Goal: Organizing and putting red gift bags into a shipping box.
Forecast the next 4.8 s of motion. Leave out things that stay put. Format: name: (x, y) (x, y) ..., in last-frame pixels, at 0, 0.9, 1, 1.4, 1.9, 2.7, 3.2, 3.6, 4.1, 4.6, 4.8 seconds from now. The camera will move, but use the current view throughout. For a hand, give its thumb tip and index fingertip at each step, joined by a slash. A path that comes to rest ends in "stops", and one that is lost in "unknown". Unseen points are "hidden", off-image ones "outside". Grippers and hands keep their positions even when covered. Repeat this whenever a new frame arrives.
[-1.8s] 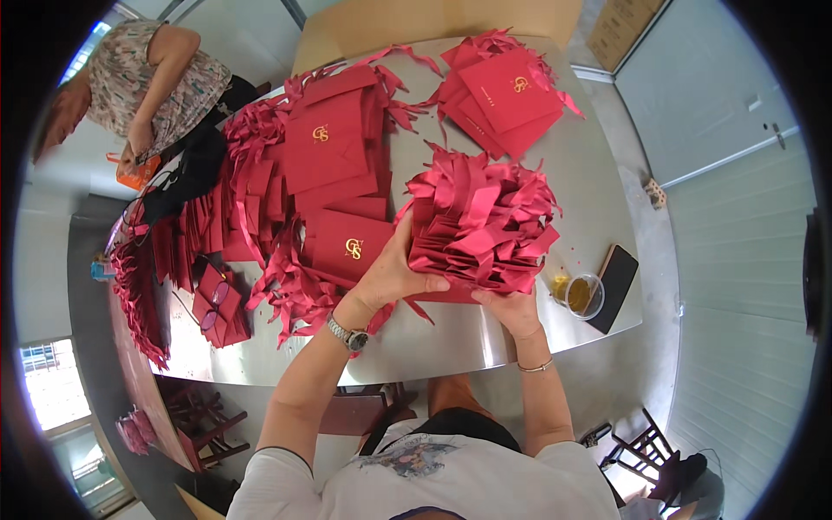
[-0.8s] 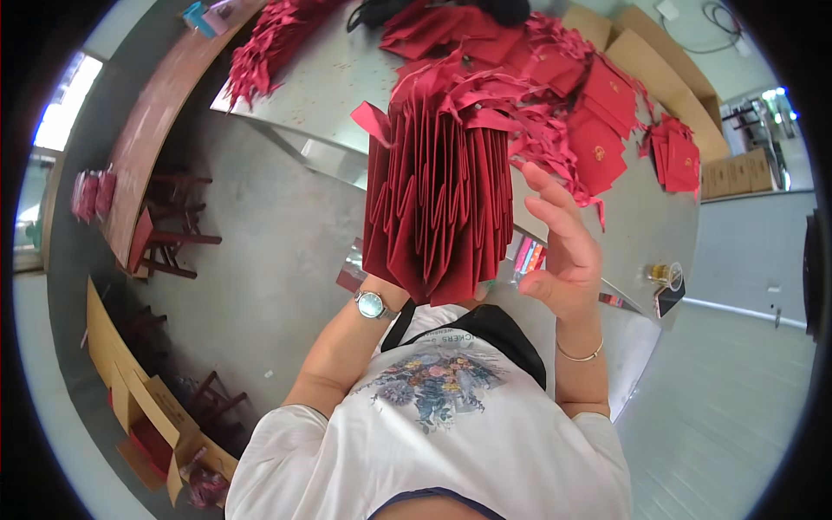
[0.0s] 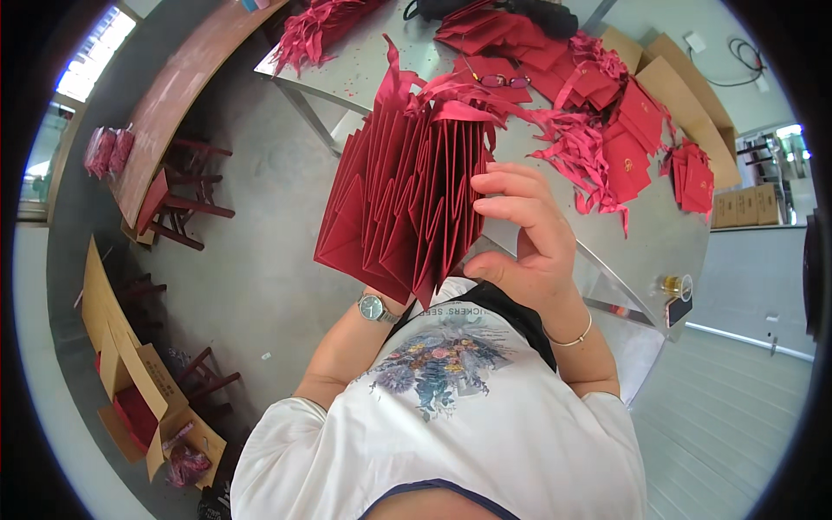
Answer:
stack of red gift bags with ribbon handles: (407, 195) (397, 208) (396, 211) (392, 214) (406, 211) (408, 222) (431, 233) (446, 264) (463, 251) (506, 269) (551, 259)
red gift bag with gold logo: hidden hidden hidden hidden hidden (389, 249) (415, 258) (470, 223) (697, 201) (691, 191) (691, 191)
right hand: (460, 271)/(479, 207) (445, 283)/(462, 259) (435, 276)/(461, 258) (447, 258)/(426, 238) (445, 271)/(412, 253) (447, 273)/(429, 255) (452, 280)/(470, 271) (530, 254)/(528, 252) (694, 226)/(692, 223) (669, 197)/(665, 191) (621, 153)/(583, 140)

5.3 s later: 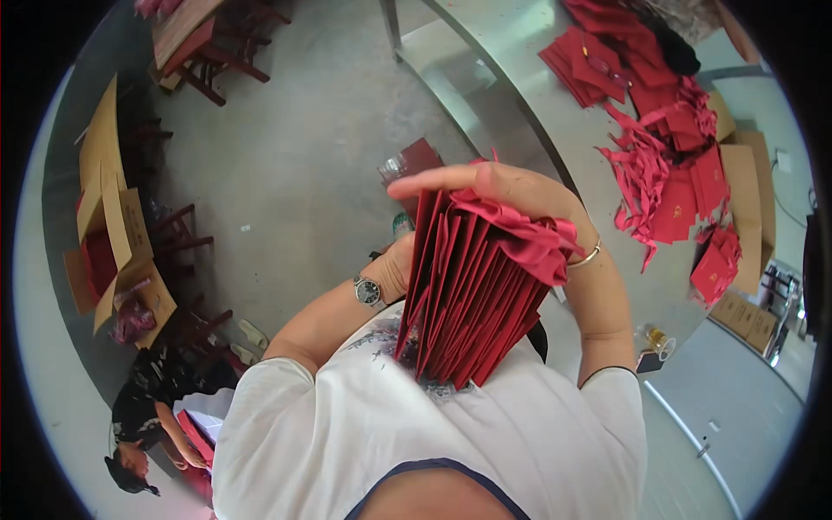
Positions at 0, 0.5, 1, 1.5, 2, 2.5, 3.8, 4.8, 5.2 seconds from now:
stack of red gift bags with ribbon handles: (473, 283) (458, 254) (293, 204) (143, 200) (115, 168) (90, 171) (90, 153) (84, 140) (81, 133)
left hand: (428, 223)/(474, 230) (397, 226)/(431, 218) (241, 172)/(291, 151) (154, 196)/(184, 163) (124, 183)/(139, 153) (100, 188)/(111, 164) (90, 168)/(91, 163) (93, 157)/(95, 145) (88, 148)/(96, 139)
right hand: (484, 162)/(409, 190) (553, 98)/(509, 52) (169, 136)/(160, 91) (106, 168)/(109, 176) (89, 168)/(93, 173) (72, 177)/(74, 182) (58, 174)/(59, 182) (65, 140)/(68, 162) (65, 141)/(61, 151)

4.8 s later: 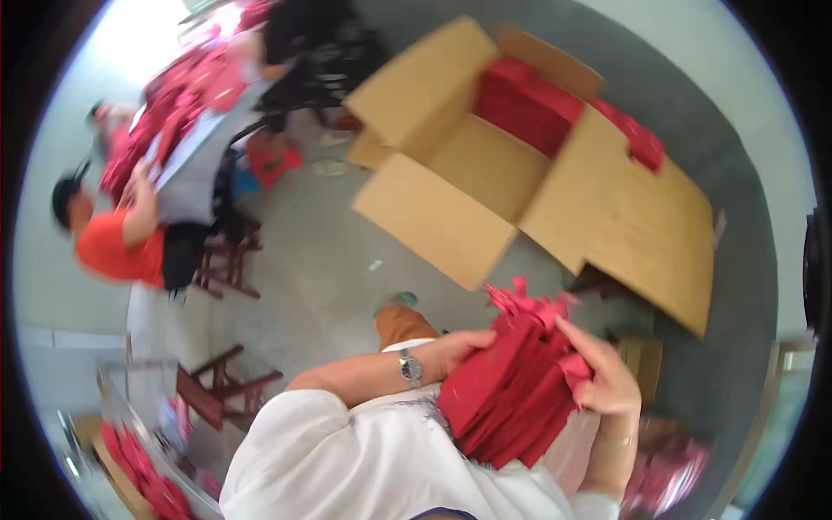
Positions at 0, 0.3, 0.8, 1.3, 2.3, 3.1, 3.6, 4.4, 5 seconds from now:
stack of red gift bags with ribbon handles: (514, 383) (563, 383) (647, 273) (656, 254) (630, 257) (635, 244) (660, 251) (662, 247) (661, 243)
left hand: (499, 336)/(526, 350) (545, 341)/(559, 347) (640, 256)/(635, 246) (649, 260)/(643, 243) (622, 258)/(618, 255) (630, 249)/(626, 238) (641, 251)/(642, 257) (646, 241)/(642, 242) (673, 240)/(650, 218)
right hand: (570, 397)/(563, 322) (616, 362)/(648, 317) (660, 297)/(679, 284) (666, 278)/(669, 259) (652, 273)/(654, 262) (665, 231)/(669, 220) (687, 245)/(676, 244) (692, 245)/(682, 249) (671, 249)/(659, 248)

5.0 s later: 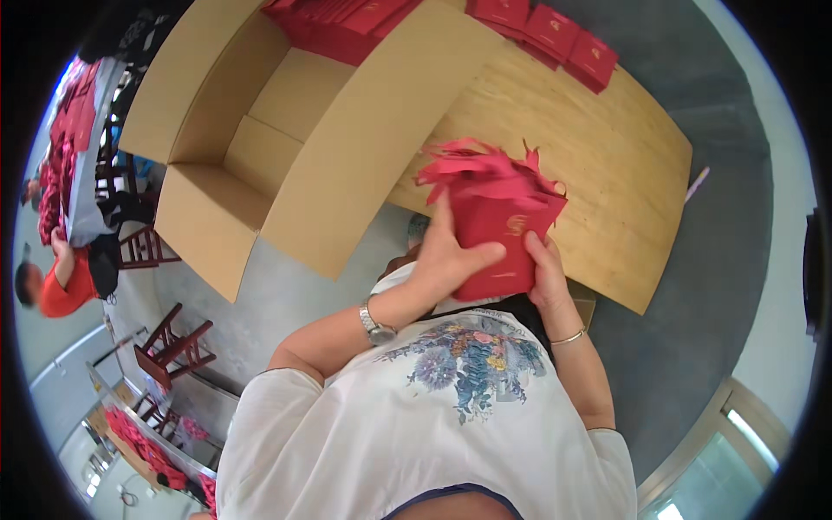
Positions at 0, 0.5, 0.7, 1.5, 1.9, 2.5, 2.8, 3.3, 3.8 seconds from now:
stack of red gift bags with ribbon handles: (498, 227) (509, 235) (521, 236) (647, 153) (627, 92) (618, 93) (618, 98) (626, 92) (619, 94)
left hand: (497, 241)/(467, 186) (503, 161)/(498, 156) (483, 149)/(478, 146) (531, 165)/(514, 130) (551, 156)/(521, 115) unknown
right hand: (530, 233)/(516, 220) (539, 240)/(511, 232) (547, 250)/(521, 241) (660, 160)/(652, 159) (638, 95)/(636, 96) (630, 94)/(630, 96) (634, 97)/(639, 106) (610, 111)/(622, 88) (608, 76)/(613, 66)

